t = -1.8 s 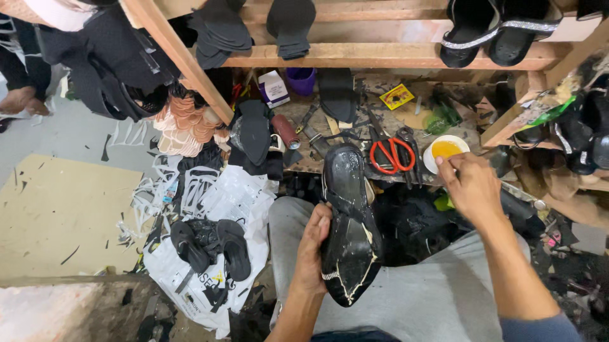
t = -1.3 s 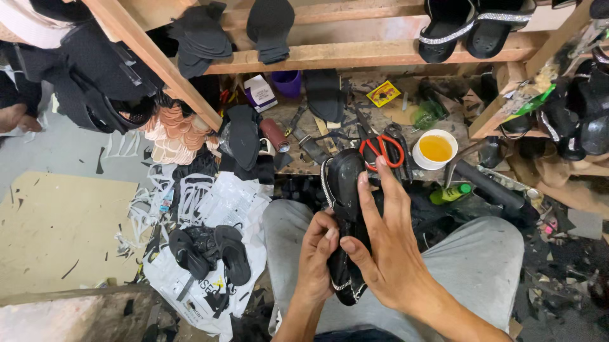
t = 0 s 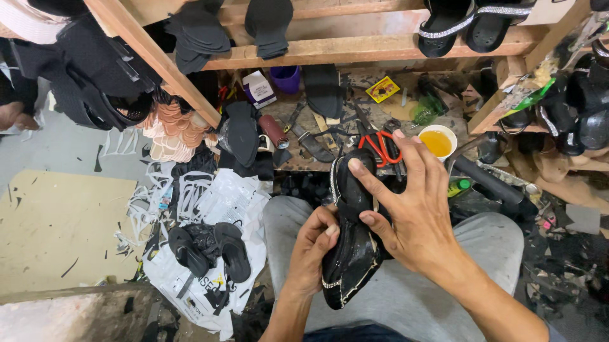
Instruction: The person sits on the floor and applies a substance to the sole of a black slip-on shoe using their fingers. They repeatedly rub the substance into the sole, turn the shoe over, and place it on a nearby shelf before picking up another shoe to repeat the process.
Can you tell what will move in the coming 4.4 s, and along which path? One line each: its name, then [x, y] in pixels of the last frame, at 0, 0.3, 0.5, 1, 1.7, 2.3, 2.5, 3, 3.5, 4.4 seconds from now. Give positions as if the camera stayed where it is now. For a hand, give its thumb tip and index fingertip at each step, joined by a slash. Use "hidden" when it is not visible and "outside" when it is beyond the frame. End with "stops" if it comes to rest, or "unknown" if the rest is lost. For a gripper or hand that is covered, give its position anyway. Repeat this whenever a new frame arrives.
black pointed slingback shoe with rhinestone trim: [352, 228] [350, 228] [352, 230] [351, 236] [355, 242] [360, 247] [359, 245] [351, 238] [335, 222] [340, 210]
left hand: [335, 228]/[334, 231] [332, 224]/[330, 231] [331, 224]/[330, 231] [329, 225]/[327, 231] [337, 225]/[334, 231] [337, 233]/[339, 239] [340, 228]/[340, 235] [331, 226]/[331, 233] [311, 209]/[326, 204] [319, 197]/[338, 194]
right hand: [357, 213]/[353, 166] [356, 227]/[346, 184] [361, 223]/[350, 183] [367, 237]/[350, 199] [377, 239]/[365, 210] [386, 244]/[377, 229] [381, 231]/[370, 213] [384, 219]/[367, 200] [437, 139]/[426, 121] [354, 245]/[335, 225]

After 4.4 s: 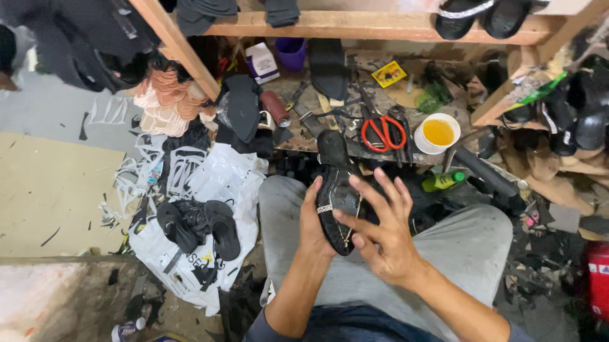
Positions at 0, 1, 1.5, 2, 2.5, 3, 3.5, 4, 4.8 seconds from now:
black pointed slingback shoe with rhinestone trim: [337, 193] [369, 189] outside outside outside outside outside outside hidden
black pointed slingback shoe with rhinestone trim: [460, 16] [460, 16] [460, 16] [460, 16] [460, 16] [460, 16] [460, 16] outside [380, 153]
left hand: [318, 178]/[337, 177] [343, 179]/[354, 174] outside outside outside outside [400, 56]/[410, 34] outside [361, 166]/[373, 133]
right hand: [352, 226]/[334, 206] [601, 158]/outside [560, 175]/[586, 171] [511, 167]/[552, 165] [502, 170]/[536, 166] [570, 180]/[573, 168] [483, 196]/[533, 189] [454, 233]/[497, 211] [363, 203]/[474, 141]

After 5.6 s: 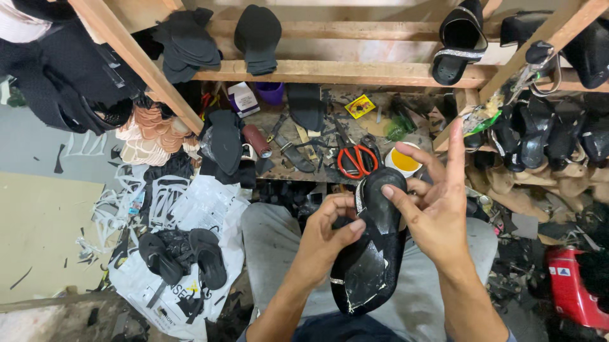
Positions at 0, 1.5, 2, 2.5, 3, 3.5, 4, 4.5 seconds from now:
black pointed slingback shoe with rhinestone trim: [373, 242] [379, 273] [371, 292] [340, 265] [337, 239] [351, 234] stops
left hand: [355, 227]/[355, 211] [352, 251]/[366, 242] [345, 261]/[370, 250] [317, 235]/[338, 228] [318, 201]/[344, 194] [334, 197]/[351, 190] [326, 197]/[343, 191] [326, 198]/[342, 194]
right hand: [389, 189]/[463, 123] [375, 206]/[393, 148] [379, 228]/[384, 173] [408, 178]/[399, 156] [413, 170]/[402, 166] [392, 234]/[354, 194] [374, 248]/[353, 207] [372, 250]/[352, 212]

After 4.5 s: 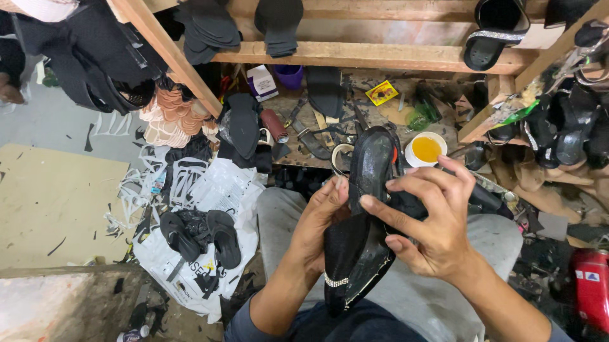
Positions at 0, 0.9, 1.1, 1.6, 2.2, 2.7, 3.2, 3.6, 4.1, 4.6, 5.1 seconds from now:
black pointed slingback shoe with rhinestone trim: [364, 221] [364, 218] [359, 215] [361, 218] [344, 208] [358, 194] [360, 190] [357, 191] [357, 193] [353, 192] [344, 194]
left hand: [341, 186]/[357, 183] [340, 185]/[354, 182] [338, 183]/[349, 183] [341, 182]/[360, 182] [304, 202]/[356, 191] [335, 197]/[363, 183] [337, 204]/[361, 188] [337, 200]/[360, 178] [335, 198]/[355, 175] [330, 192]/[353, 174] [317, 196]/[346, 176]
right hand: [386, 241]/[368, 202] [381, 236]/[367, 209] [379, 244]/[367, 212] [401, 232]/[382, 198] [408, 147]/[420, 129] [429, 197]/[402, 174] [377, 230]/[365, 180] [378, 252]/[364, 201] [377, 254]/[362, 207] [398, 228]/[382, 197] [413, 153]/[424, 154]

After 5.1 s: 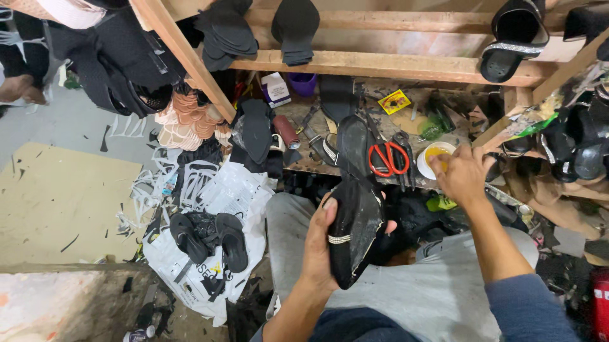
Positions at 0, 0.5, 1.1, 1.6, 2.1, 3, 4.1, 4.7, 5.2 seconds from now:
black pointed slingback shoe with rhinestone trim: [356, 202] [372, 197] [371, 201] [371, 203] [372, 207] [374, 213] [379, 212] [374, 167] [349, 189]
left hand: [329, 203]/[359, 184] [348, 193]/[361, 185] [350, 196]/[363, 189] [346, 192]/[364, 187] [349, 189]/[372, 191] [351, 192]/[376, 195] [350, 196]/[397, 193] [371, 215]/[347, 171] [357, 216]/[308, 168]
right hand: [425, 163]/[436, 164] [399, 255]/[377, 201] [397, 236]/[379, 189] [376, 257]/[364, 214] [370, 268]/[361, 224] [374, 275]/[358, 248] [459, 156]/[492, 107] [439, 186]/[463, 158] [431, 193]/[425, 170]

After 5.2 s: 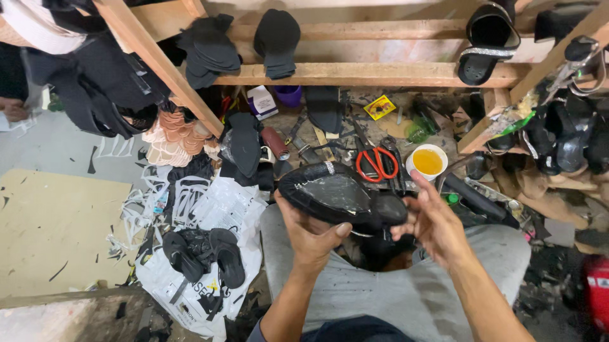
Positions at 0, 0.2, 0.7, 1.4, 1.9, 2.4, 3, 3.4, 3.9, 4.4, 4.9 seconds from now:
black pointed slingback shoe with rhinestone trim: [341, 198] [337, 214] [362, 217] [368, 222] [371, 224] [375, 227] [375, 231] [377, 233] [379, 248] [373, 258] [369, 260]
left hand: [350, 225]/[299, 179] [362, 246]/[303, 204] [389, 241]/[340, 221] [396, 253]/[346, 229] [398, 259]/[349, 230] [399, 261]/[350, 226] [397, 265]/[352, 226] [399, 266]/[354, 224] [394, 289]/[356, 213] [370, 286]/[359, 200] [361, 277]/[358, 200]
right hand: [422, 195]/[415, 173] [417, 172]/[428, 152] [419, 182]/[409, 179] [404, 258]/[372, 218] [409, 261]/[371, 223] [413, 257]/[374, 220] [412, 262]/[375, 233] [416, 263]/[376, 234] [406, 259]/[379, 224] [389, 253]/[374, 215] [390, 267]/[369, 226]

